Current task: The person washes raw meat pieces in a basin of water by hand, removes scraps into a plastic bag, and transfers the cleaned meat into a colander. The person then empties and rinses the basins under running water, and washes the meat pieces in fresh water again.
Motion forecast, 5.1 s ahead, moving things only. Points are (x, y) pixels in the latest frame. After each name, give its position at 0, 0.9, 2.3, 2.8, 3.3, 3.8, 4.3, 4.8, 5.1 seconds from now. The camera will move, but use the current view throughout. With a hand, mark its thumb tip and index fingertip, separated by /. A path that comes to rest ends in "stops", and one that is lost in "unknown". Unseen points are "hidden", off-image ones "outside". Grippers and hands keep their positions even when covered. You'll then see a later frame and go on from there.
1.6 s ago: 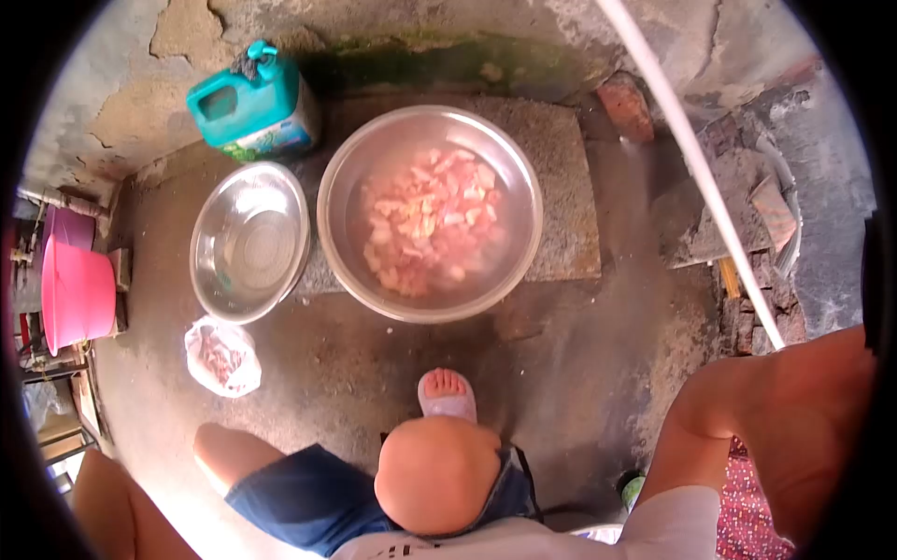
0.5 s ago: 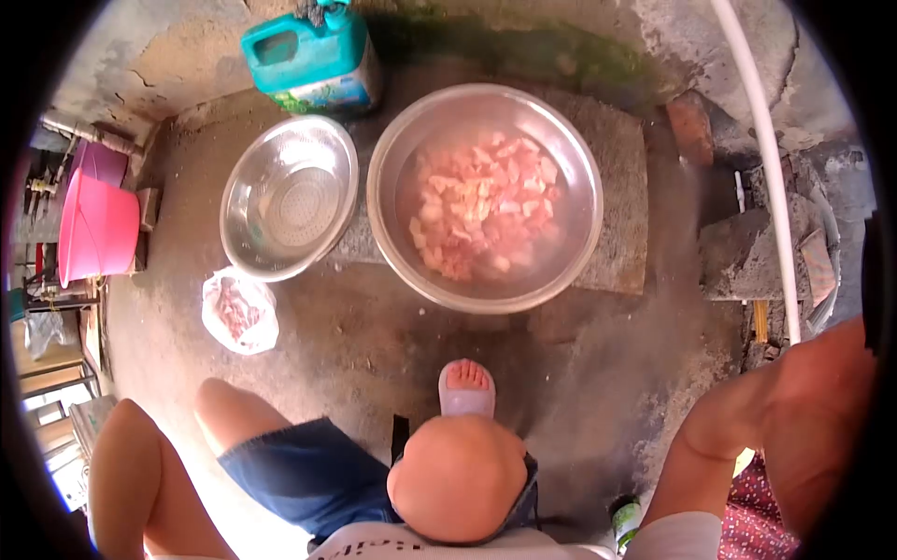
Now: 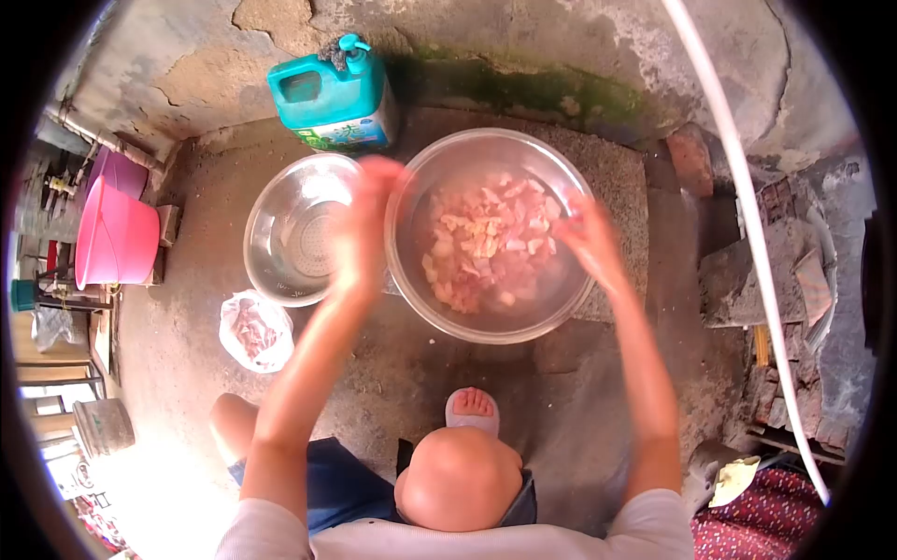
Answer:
tiny meat scrap: hidden hidden hidden hidden hidden hidden hidden (491, 242) (284, 232)
left hand: (408, 211)/(412, 199) (452, 200)/(459, 207) (479, 247)/(479, 232) (480, 244)/(488, 248) (483, 253)/(495, 238) (469, 259)/(481, 245) (472, 269)/(488, 251) (477, 251)/(476, 237) (278, 244)/(277, 236)
right hand: (558, 230)/(570, 199) (510, 229)/(518, 192) (555, 212)/(528, 200) (549, 222)/(532, 227) (503, 248)/(504, 240) (499, 253)/(505, 244) (506, 245)/(507, 240) (506, 242)/(490, 237) (486, 252)/(468, 245)

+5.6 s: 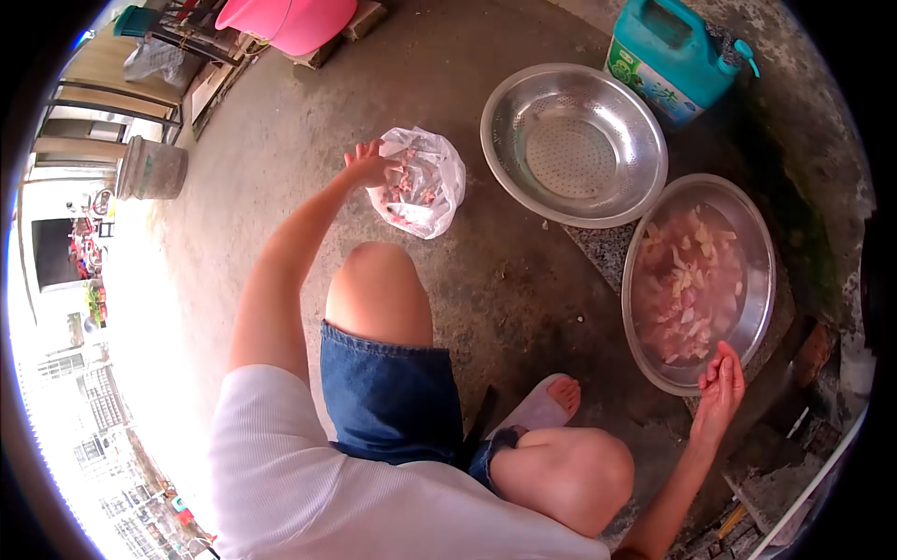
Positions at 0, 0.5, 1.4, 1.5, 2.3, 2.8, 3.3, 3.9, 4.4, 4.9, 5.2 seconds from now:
pile of chopped raw meat: (687, 284) (687, 284) (709, 302) (722, 301) (732, 311) (719, 302) (736, 313) (790, 330) stops
handful of pink raw meat pieces: hidden hidden hidden hidden hidden hidden (695, 305) (728, 316) (743, 322) (736, 322) (713, 323)
left hand: (383, 182)/(396, 166) (676, 253)/(689, 246) (709, 289)/(711, 279) (715, 278)/(715, 278) (694, 243)/(703, 245) (676, 244)/(671, 248) (677, 285)/(683, 284) (719, 266)/(729, 277) (712, 294)/(721, 302) (720, 285)/(736, 299) (711, 283)/(727, 302)
right hand: (729, 359)/(723, 342) (726, 335)/(721, 338) (721, 307)/(722, 294) (735, 311)/(729, 301) (745, 342)/(748, 328) (728, 325)/(725, 317) (730, 308)/(719, 291) (768, 341)/(762, 314) (784, 341)/(784, 323) (760, 331)/(750, 316) (737, 348)/(738, 333)

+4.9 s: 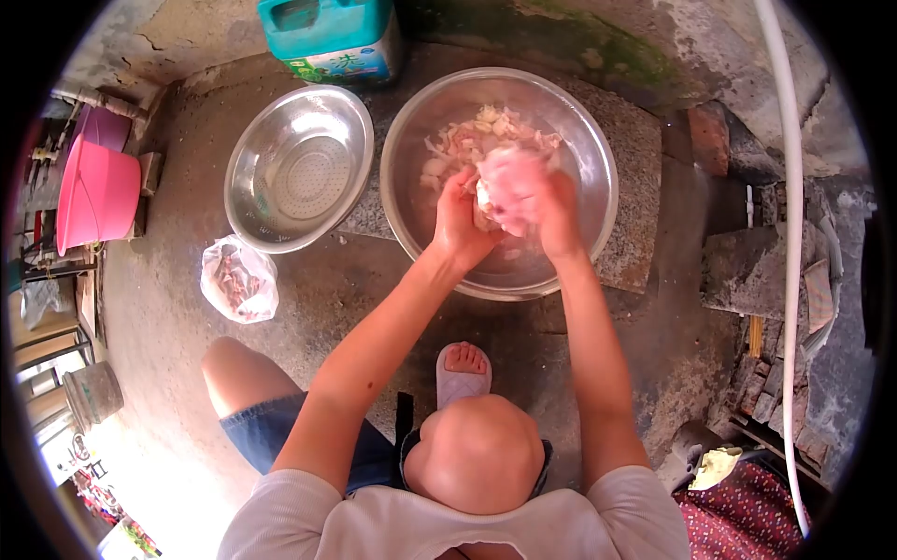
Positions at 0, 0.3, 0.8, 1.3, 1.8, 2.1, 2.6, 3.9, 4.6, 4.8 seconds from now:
handful of pink raw meat pieces: (507, 189) (483, 212) (507, 210) (492, 205) (500, 208) (488, 212) (514, 210) (524, 216) (367, 185) (354, 169)
left hand: (471, 172)/(507, 167) (466, 177)/(501, 178) (487, 179)/(518, 176) (476, 179)/(505, 177) (482, 179)/(510, 174) (485, 181)/(506, 178) (505, 188)/(524, 188) (485, 171)/(544, 173) (390, 163)/(415, 149) (402, 148)/(426, 134)
right hand: (522, 177)/(504, 173) (512, 215)/(507, 199) (544, 177)/(520, 170) (493, 213)/(489, 205) (604, 168)/(572, 149) (493, 216)/(487, 195) (498, 223)/(500, 209) (578, 181)/(572, 180) (245, 77)/(245, 91) (235, 89)/(231, 105)

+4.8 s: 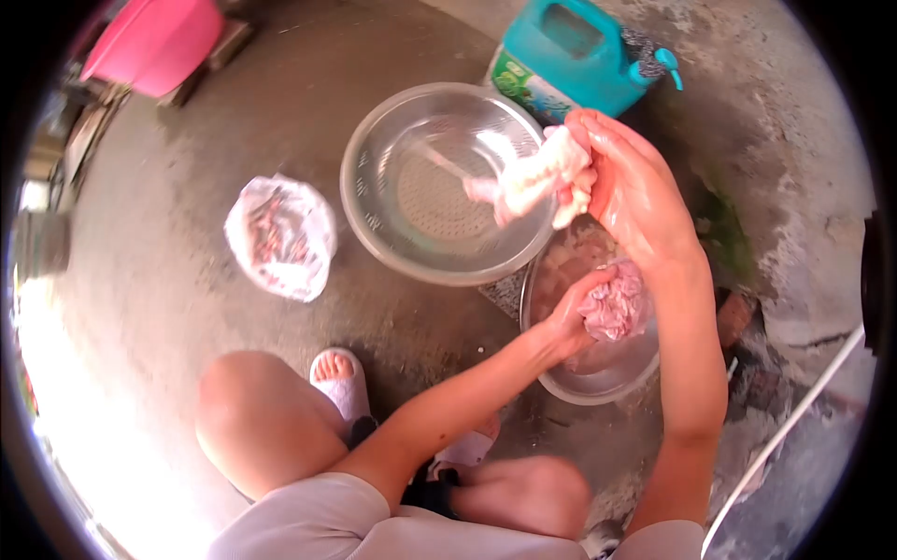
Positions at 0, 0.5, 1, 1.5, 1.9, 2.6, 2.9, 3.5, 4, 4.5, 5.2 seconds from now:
handful of pink raw meat pieces: (614, 298) (635, 250) (620, 287) (647, 334) (653, 341) (647, 326) (630, 318) (632, 313) (633, 322) (628, 327) (625, 325)
left hand: (611, 271)/(632, 272) (636, 237)/(655, 240) (631, 270)/(639, 260) (657, 313)/(658, 300) (664, 324)/(669, 307) (657, 310)/(665, 289) (624, 286)/(638, 271) (620, 286)/(631, 279) (649, 303)/(652, 294) (641, 301)/(647, 286) (634, 299)/(646, 289)
right hand: (603, 127)/(577, 134) (705, 190)/(688, 189) (679, 265)/(679, 252) (684, 318)/(692, 316) (716, 325)/(722, 325) (682, 289)/(678, 272) (727, 286)/(702, 277) (702, 295)/(686, 271) (665, 300)/(659, 301) (655, 322)/(666, 300) (661, 328)/(661, 320)

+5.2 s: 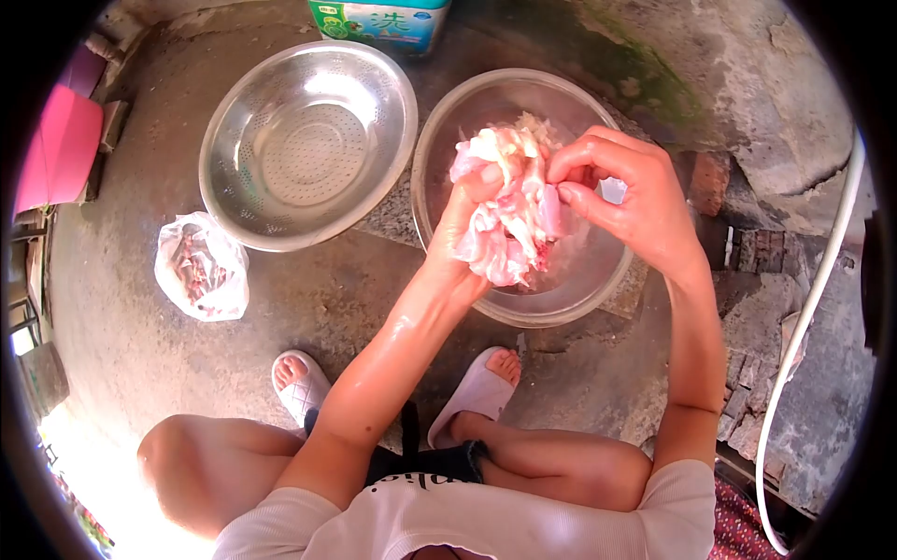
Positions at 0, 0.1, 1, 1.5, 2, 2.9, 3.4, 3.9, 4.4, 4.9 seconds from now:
handful of pink raw meat pieces: (510, 203) (509, 200) (507, 167) (484, 156) (454, 145) (409, 132) (413, 148) (321, 148) (355, 152) (360, 152)
small white meat scrap: hidden (554, 163) (126, 140) (408, 87) hidden hidden hidden hidden hidden hidden
left hand: (494, 159)/(527, 145) (489, 161)/(525, 147) (395, 159)/(431, 125) (339, 141)/(365, 122) (360, 150)/(389, 134) (295, 132)/(306, 102) (301, 134)/(333, 67) (201, 156)/(223, 95) (222, 139)/(276, 72) (234, 140)/(276, 75)
right hand: (570, 189)/(565, 177) (571, 179)/(568, 170) (106, 95)/(128, 99) (396, 15)/(412, 30) (120, 277)/(124, 257) (386, 39)/(388, 59) (458, 55)/(461, 46) (310, 5)/(294, 5) (304, 33)/(300, 17) (307, 41)/(309, 45)

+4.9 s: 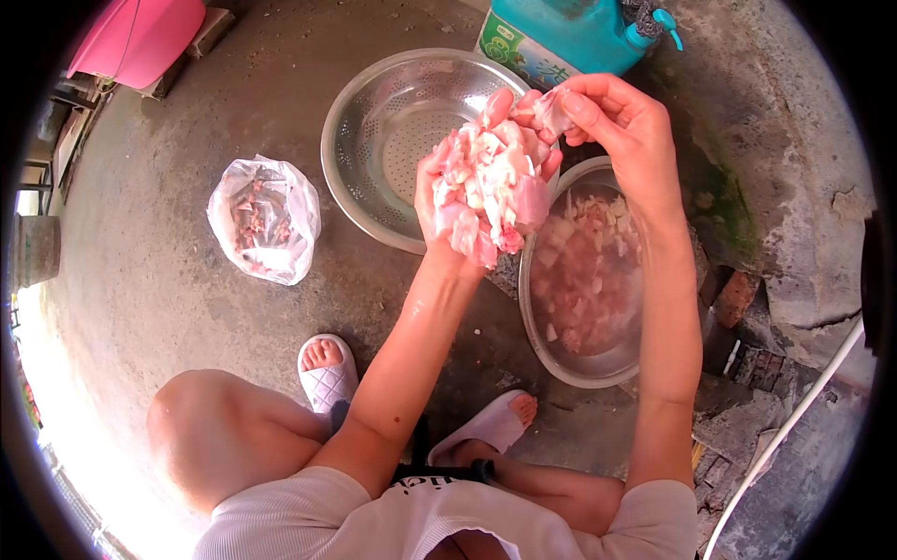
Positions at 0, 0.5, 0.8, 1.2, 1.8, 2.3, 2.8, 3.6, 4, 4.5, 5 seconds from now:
pile of chopped raw meat: (586, 274) (586, 274) (586, 274) (586, 274) (586, 274) (586, 274) (586, 274) (588, 273) (588, 279) (620, 281) (620, 281)
handful of pink raw meat pieces: (491, 182) (484, 180) (467, 171) (467, 168) (459, 158) (454, 157) (446, 157) (435, 164) stops
meat pieces with grey chicken shanks: hidden hidden hidden hidden hidden hidden hidden hidden (633, 294) (639, 283) (653, 289)
left hand: (447, 134)/(505, 95) (441, 135)/(490, 94) (427, 140)/(453, 95) (408, 137)/(447, 94) (375, 139)/(437, 84) (367, 139)/(428, 86) (380, 131)/(406, 110) (585, 269)/(583, 225) (620, 272)/(621, 266) (622, 242)/(653, 262) (641, 241)/(675, 242)
right hand: (569, 97)/(558, 96) (600, 98)/(569, 84) (639, 78)/(600, 73) (556, 130)/(544, 106) (568, 103)/(546, 97) (548, 104)/(522, 94) (516, 147)/(505, 120) (593, 294)/(596, 263) (643, 303)/(643, 276) (666, 306)/(666, 273) (697, 292)/(700, 277)

